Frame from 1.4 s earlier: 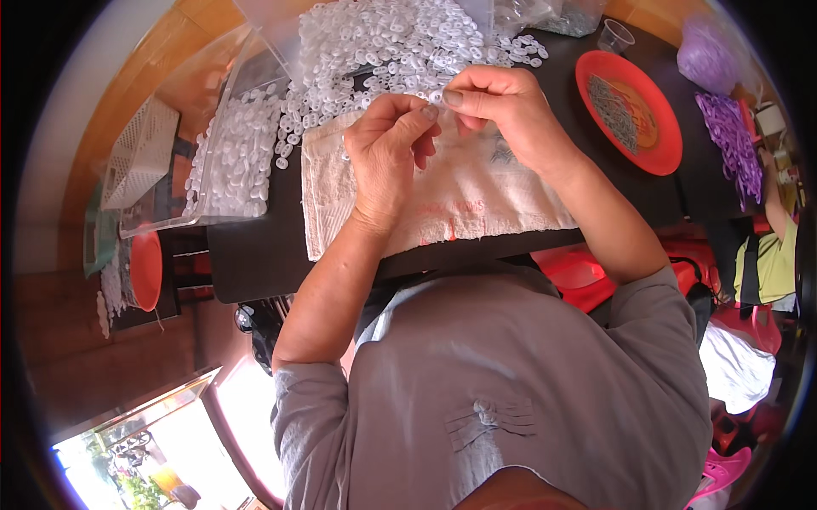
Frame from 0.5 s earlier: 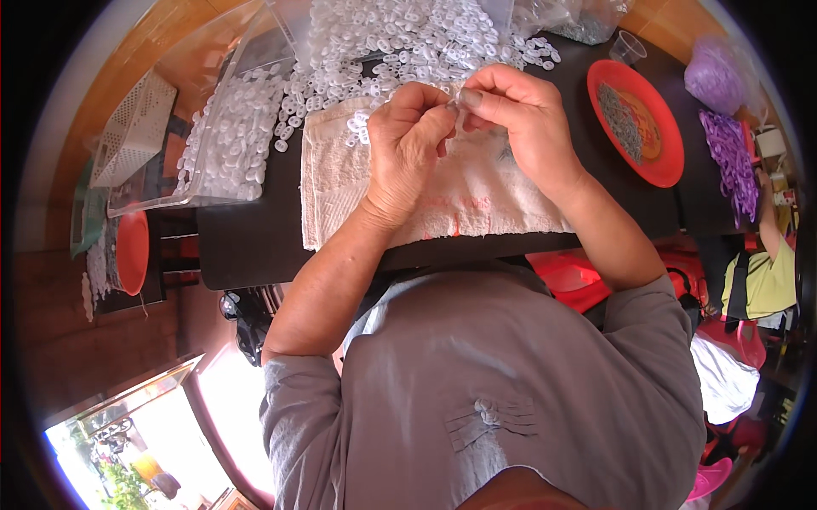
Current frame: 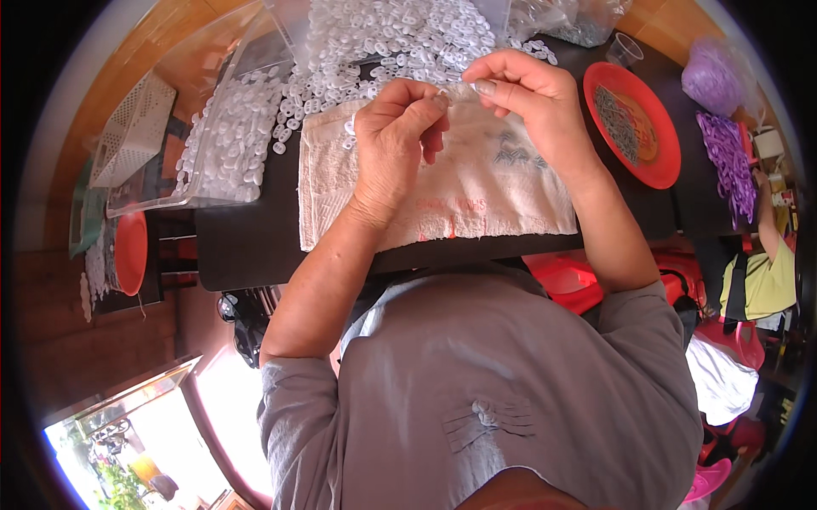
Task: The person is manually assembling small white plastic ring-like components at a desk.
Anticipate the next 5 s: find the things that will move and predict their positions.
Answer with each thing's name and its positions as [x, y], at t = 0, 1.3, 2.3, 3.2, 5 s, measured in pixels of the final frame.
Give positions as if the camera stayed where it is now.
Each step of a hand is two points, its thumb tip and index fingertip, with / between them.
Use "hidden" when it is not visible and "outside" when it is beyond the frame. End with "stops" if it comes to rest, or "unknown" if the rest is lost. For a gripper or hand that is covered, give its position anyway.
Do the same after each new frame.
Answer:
right hand: [482, 87]/[469, 79] [478, 85]/[461, 71] [472, 87]/[457, 73] [471, 84]/[461, 85] [479, 115]/[480, 108]

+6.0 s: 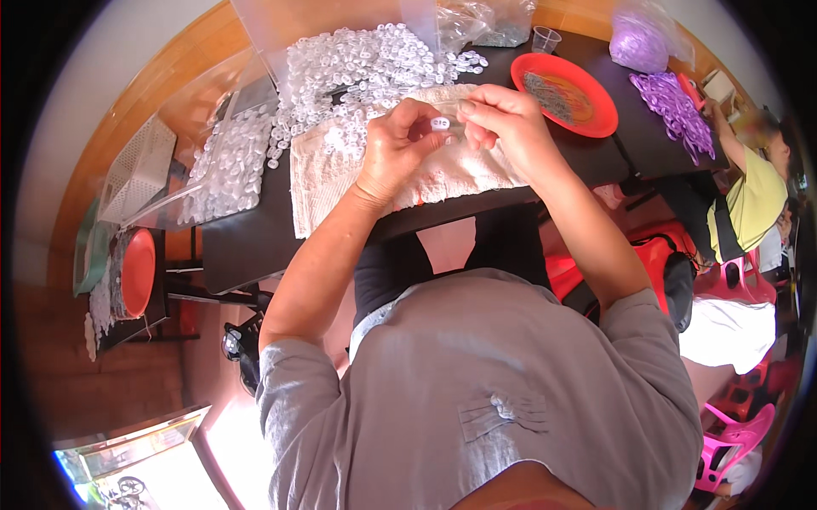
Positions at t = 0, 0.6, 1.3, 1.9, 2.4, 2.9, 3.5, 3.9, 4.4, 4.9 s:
white plastic ring piece: hidden hidden hidden [390, 128] hidden hidden [391, 127] [397, 103] stops
left hand: [449, 139]/[434, 120] [167, 135]/[158, 125] [373, 152]/[373, 146] [385, 133]/[395, 124] [399, 152]/[403, 145] [404, 151]/[402, 145] [390, 128]/[393, 124] [395, 100]/[396, 102] [384, 101]/[387, 101] [390, 106]/[393, 105]
right hand: [462, 109]/[460, 122] [617, 404]/[561, 429] [450, 89]/[452, 86] [429, 80]/[426, 81] [427, 101]/[422, 98] [463, 118]/[456, 116] [455, 124]/[452, 120] [409, 101]/[408, 102] [406, 94]/[397, 92] [404, 102]/[395, 97]

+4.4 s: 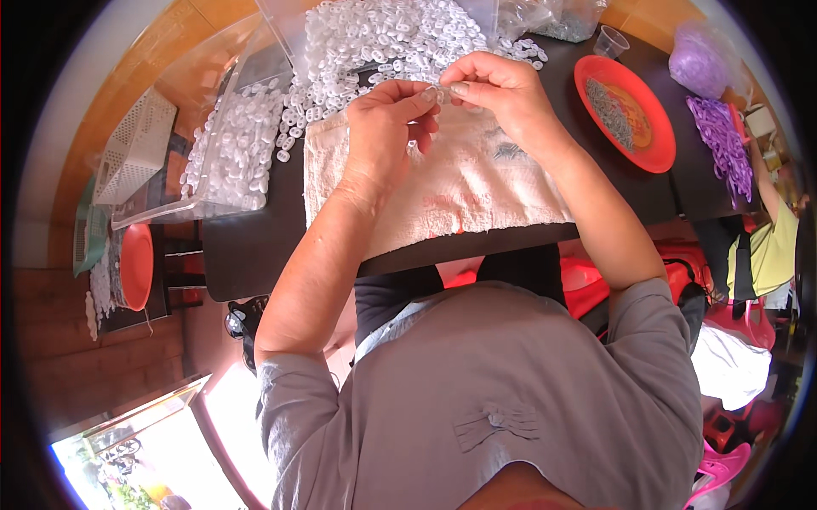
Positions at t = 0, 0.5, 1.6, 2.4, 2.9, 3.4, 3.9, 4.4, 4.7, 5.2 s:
white plastic ring cap: [473, 106] [473, 106] [473, 106] [462, 102] [451, 89] [449, 90] [446, 94] stops
left hand: [428, 93]/[431, 92] [435, 100]/[438, 98] [422, 99]/[423, 100] [432, 105]/[434, 105] [431, 100]/[433, 101] [432, 100]/[433, 101] [432, 102]/[433, 103] [449, 106]/[441, 88] [449, 117]/[445, 92] [455, 120]/[443, 81]
right hand: [457, 88]/[446, 83] [454, 97]/[442, 90] [493, 84]/[487, 78] [466, 104]/[467, 98] [459, 89]/[455, 86] [458, 89]/[454, 87] [456, 92]/[450, 91] [460, 88]/[451, 87] [460, 93]/[449, 95] [460, 92]/[450, 94]

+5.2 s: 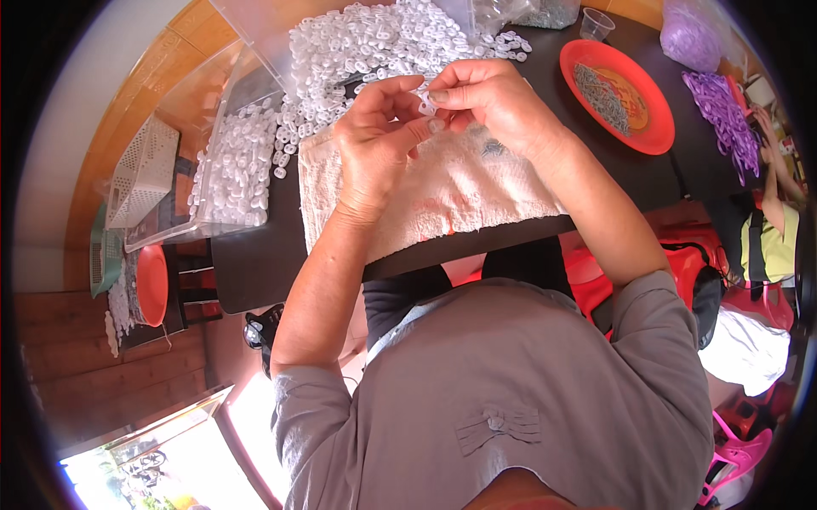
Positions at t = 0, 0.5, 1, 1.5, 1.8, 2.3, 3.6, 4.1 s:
white plastic ring piece: [426, 105] [428, 101] [430, 99] [425, 103] [426, 96] [428, 96] [427, 121] [430, 110]
white plastic ring cap: [428, 101] [430, 96] [430, 95] [425, 99] [426, 93] [428, 92] [426, 120] [429, 110]
left hand: [436, 122]/[420, 84] [424, 114]/[424, 104] [420, 109]/[419, 110] [417, 109]/[420, 112] [418, 105]/[419, 105] [428, 106]/[421, 106] [444, 131]/[429, 113] [445, 122]/[422, 104]
right hand: [438, 93]/[430, 96] [443, 94]/[434, 93] [446, 90]/[433, 89] [437, 96]/[426, 95] [439, 90]/[430, 92] [439, 86]/[433, 93] [434, 112]/[436, 128] [434, 97]/[430, 115]

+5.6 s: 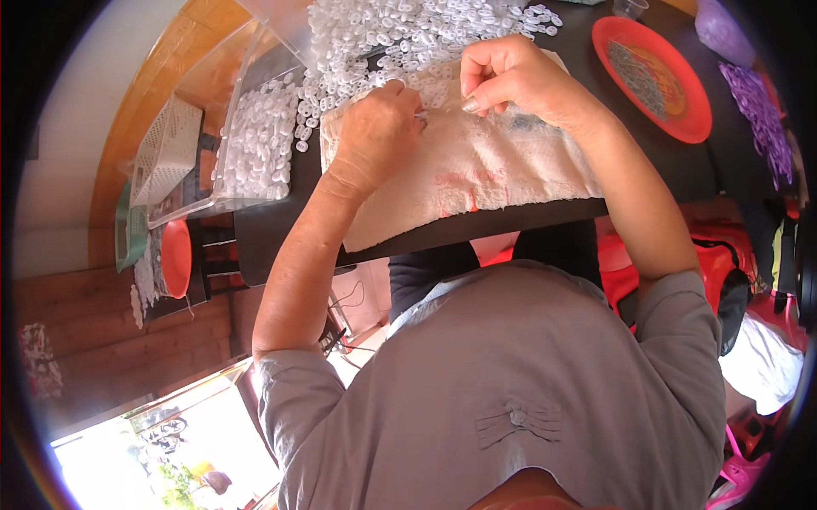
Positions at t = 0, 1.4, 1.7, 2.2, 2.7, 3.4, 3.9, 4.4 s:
white plastic ring piece: [421, 116] [438, 90] [440, 87] [441, 86] [442, 78] stops
left hand: [419, 117]/[416, 109] [433, 88]/[432, 84] [432, 89]/[432, 81] [428, 85]/[430, 83] [434, 85]/[438, 83] [437, 84]/[437, 84] [432, 85]/[433, 84] [428, 81]/[431, 80]
right hand: [471, 101]/[481, 97] [469, 73]/[453, 69] [470, 75]/[449, 70] [460, 80]/[446, 74] [461, 77]/[447, 67] [462, 79]/[449, 70] [446, 82]/[436, 73] [460, 76]/[451, 68]

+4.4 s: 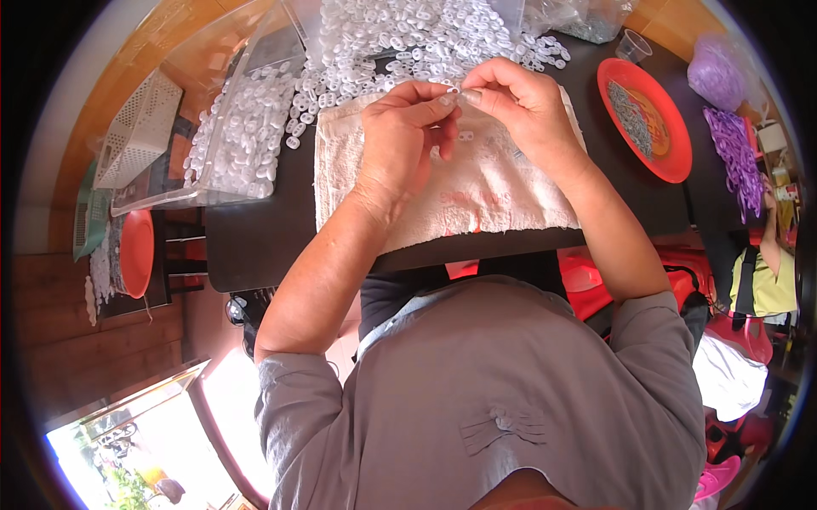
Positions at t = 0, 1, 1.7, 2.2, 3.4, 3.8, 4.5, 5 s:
white plastic ring piece: [456, 93] [460, 100] [460, 102] hidden hidden [436, 86] [446, 93] [444, 91]
left hand: [446, 95]/[448, 95] [443, 94]/[460, 115] [452, 100]/[458, 106] [376, 62]/[387, 68] [420, 78]/[421, 81] [427, 84]/[429, 86] stops
right hand: [478, 96]/[471, 87] [486, 100]/[479, 96] [482, 101]/[477, 96] [476, 86]/[467, 75] [456, 68]/[451, 67] [462, 70]/[456, 69] [458, 76]/[448, 78] [457, 77]/[449, 85]

